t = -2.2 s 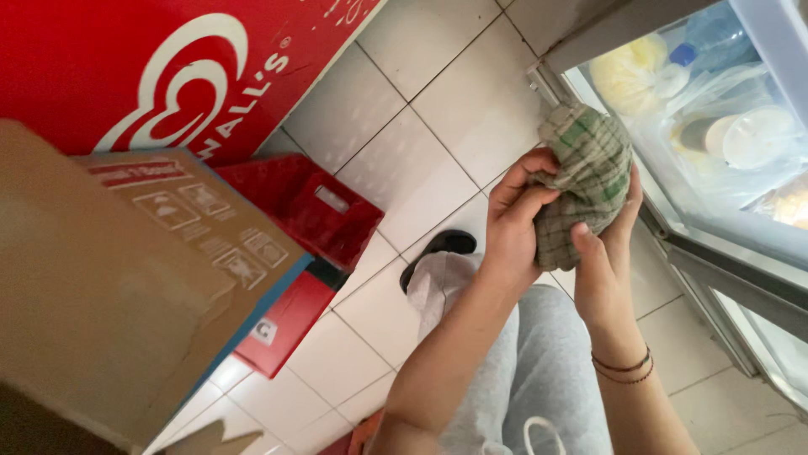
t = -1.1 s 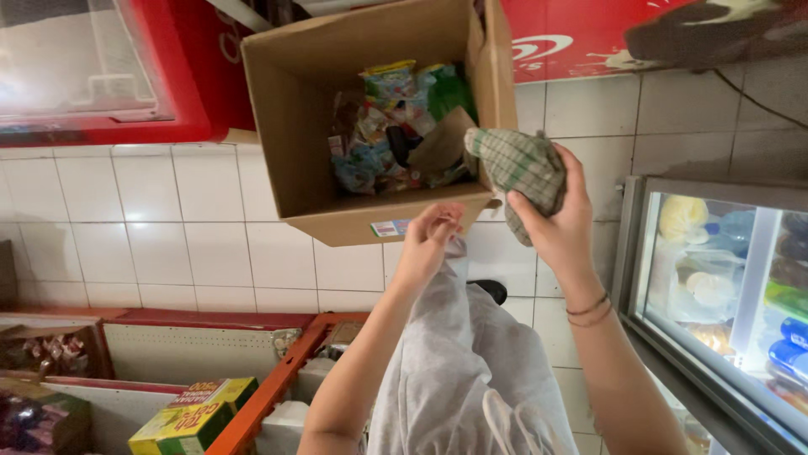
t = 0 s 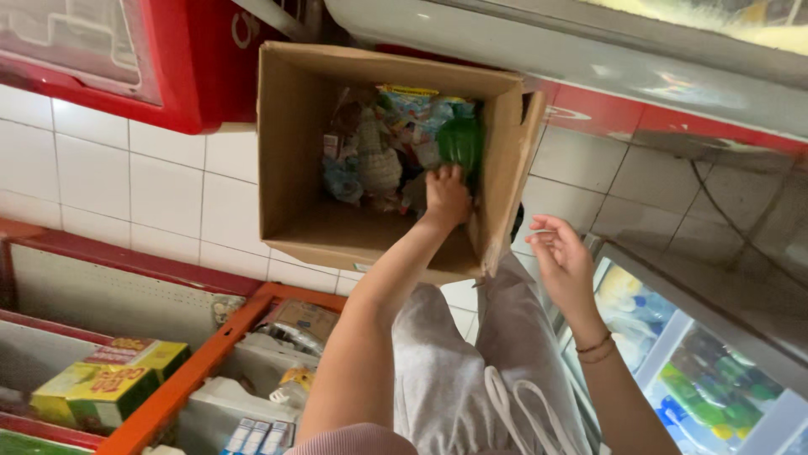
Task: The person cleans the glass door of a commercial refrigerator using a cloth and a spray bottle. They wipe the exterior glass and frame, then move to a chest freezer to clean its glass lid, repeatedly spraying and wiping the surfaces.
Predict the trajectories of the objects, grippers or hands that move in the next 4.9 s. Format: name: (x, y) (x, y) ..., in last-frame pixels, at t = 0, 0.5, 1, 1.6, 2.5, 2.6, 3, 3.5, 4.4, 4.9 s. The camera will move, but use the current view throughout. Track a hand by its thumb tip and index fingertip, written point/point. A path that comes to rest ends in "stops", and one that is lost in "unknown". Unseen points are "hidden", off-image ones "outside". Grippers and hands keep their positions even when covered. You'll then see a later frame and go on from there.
green spray bottle: (460, 143) (466, 155) (472, 222) (445, 300) (523, 121) (540, 79) (629, 86) outside (635, 194) outside
left hand: (465, 207)/(459, 189) (447, 184)/(449, 186) (463, 221)/(457, 204) (451, 307)/(369, 191) outside outside outside outside (714, 78)/(664, 87) outside
right hand: (534, 238)/(534, 218) (601, 232)/(593, 213) (548, 235)/(552, 180) (428, 308)/(446, 221) (645, 118)/(717, 19) (664, 91)/outside (763, 90)/(801, 30) outside (786, 178)/(805, 153) outside

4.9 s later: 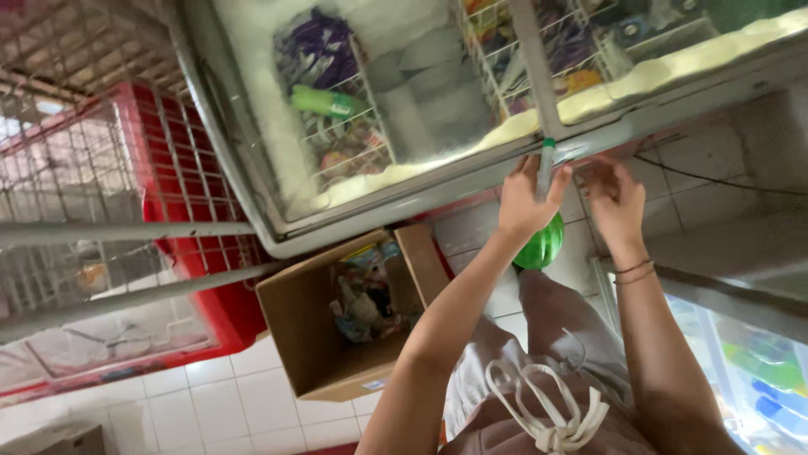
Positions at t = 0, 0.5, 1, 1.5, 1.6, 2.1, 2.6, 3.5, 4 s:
green spray bottle: (539, 233) (617, 182) (685, 166) (633, 164) (620, 166) (532, 194) (396, 314) (345, 317) (345, 317)
brown cloth: (400, 284) (400, 284) (400, 284) (400, 284) (400, 284) (400, 284) (400, 284) (404, 281) (370, 301)
left hand: (569, 167)/(550, 155) (697, 81)/(672, 93) outside (725, 56)/(693, 75) (700, 62)/(672, 80) (538, 177)/(517, 164) (357, 346)/(349, 350) (349, 351)/(330, 338) (362, 361)/(343, 347)
right hand: (597, 174)/(591, 159) (712, 145)/(716, 125) (769, 140)/(776, 125) (728, 134)/(736, 117) (717, 134)/(724, 116) (608, 145)/(607, 132) (420, 246)/(414, 239) (388, 316)/(388, 312) (389, 313)/(384, 306)

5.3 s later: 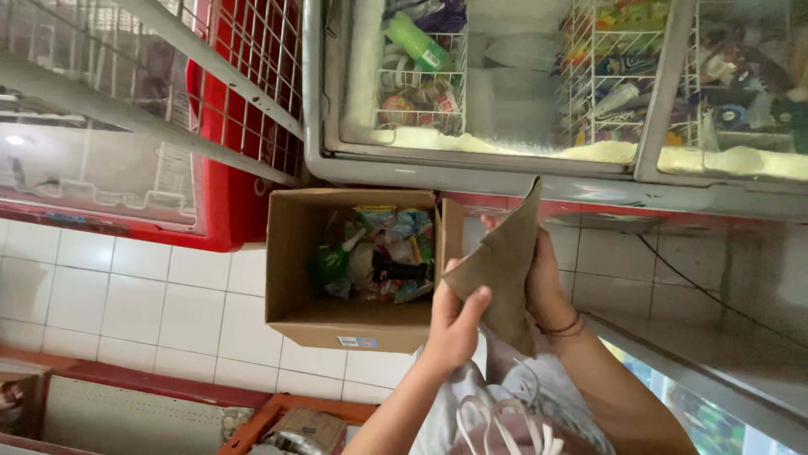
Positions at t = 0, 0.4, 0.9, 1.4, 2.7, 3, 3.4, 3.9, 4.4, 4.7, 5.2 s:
brown cloth: (501, 268) (442, 192) (407, 168) (381, 103) (449, 84) (428, 39) (502, 87) (582, 58) (579, 29) (616, 100) (635, 64)
left hand: (484, 289)/(485, 264) (428, 236)/(400, 197) (390, 199)/(383, 181) (434, 119)/(387, 100) (454, 131)/(475, 111) (435, 49)/(434, 41) (487, 125)/(513, 118) (562, 119)/(584, 100) (597, 52)/(594, 44) (587, 151)/(618, 138) (622, 120)/(633, 109)
right hand: (534, 226)/(503, 221) (493, 206)/(490, 197) (459, 189)/(457, 174) (457, 132)/(466, 111) (481, 143)/(500, 115) (482, 142)/(501, 114) (505, 147)/(528, 122) (613, 148)/(647, 120) (633, 137)/(664, 116) (634, 137)/(665, 116) (636, 144)/(662, 118)

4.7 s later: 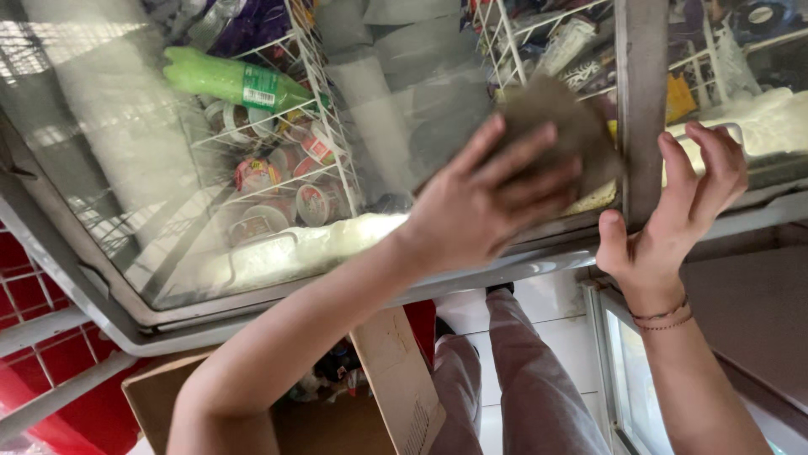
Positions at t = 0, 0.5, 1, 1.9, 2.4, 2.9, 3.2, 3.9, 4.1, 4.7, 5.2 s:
brown cloth: (545, 149) (560, 79) (271, 291) (321, 281) (326, 279) (150, 329) (85, 310) (57, 275) (114, 328) (475, 251) (723, 170)
left hand: (529, 218)/(577, 189) (573, 164)/(590, 130) (300, 326)/(294, 304) (332, 317)/(354, 298) (352, 328)/(356, 298) (201, 360)/(182, 334) (149, 330)/(78, 313) (121, 301)/(79, 272) (170, 353)/(135, 325) (497, 292)/(517, 260) (740, 234)/(789, 183)
right hand: (605, 206)/(661, 137) (613, 225)/(654, 143) (620, 259)/(616, 187) (462, 357)/(447, 294) (361, 395)/(359, 328) (258, 391)/(264, 347) (216, 356)/(207, 332) (213, 342)/(204, 298) (206, 350)/(197, 303) (532, 349)/(585, 302) (775, 312)/outside

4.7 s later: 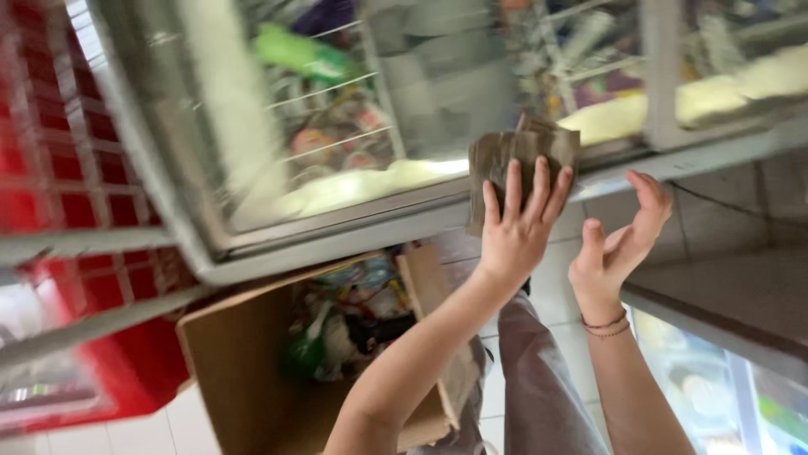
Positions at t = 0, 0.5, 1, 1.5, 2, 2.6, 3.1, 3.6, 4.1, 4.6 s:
brown cloth: (521, 171) (722, 97) outside outside outside outside outside outside (762, 121) outside
left hand: (540, 210)/(561, 170) (741, 150)/(775, 102) outside outside outside outside outside outside (771, 171)/outside outside
right hand: (588, 213)/(628, 174) (778, 202)/outside outside outside outside outside outside outside outside outside

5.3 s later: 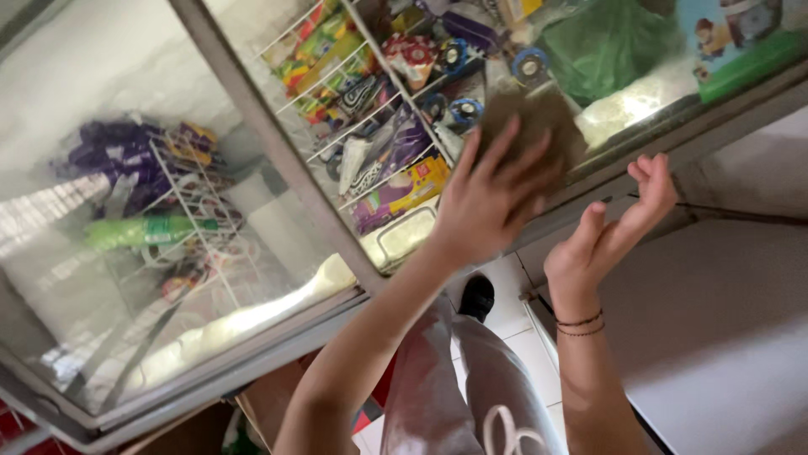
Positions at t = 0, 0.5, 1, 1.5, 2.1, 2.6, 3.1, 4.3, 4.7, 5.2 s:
green plaid cloth: hidden (258, 443) (258, 443) (258, 443) (258, 443) (258, 443) (256, 424) outside outside (123, 413)
brown cloth: (528, 136) (387, 268) (409, 285) (322, 320) (164, 422) outside outside hidden hidden hidden
left hand: (531, 205)/(546, 166) (433, 306)/(425, 270) (406, 317)/(426, 303) (340, 354)/(340, 332) (192, 447)/(185, 424) outside outside outside outside (163, 416)/(138, 406)
right hand: (604, 204)/(650, 161) (544, 233)/(581, 183) (413, 308)/(426, 254) (343, 379)/(352, 326) outside/(199, 414) outside (265, 436)/(266, 427) outside outside (162, 425)/(151, 420)

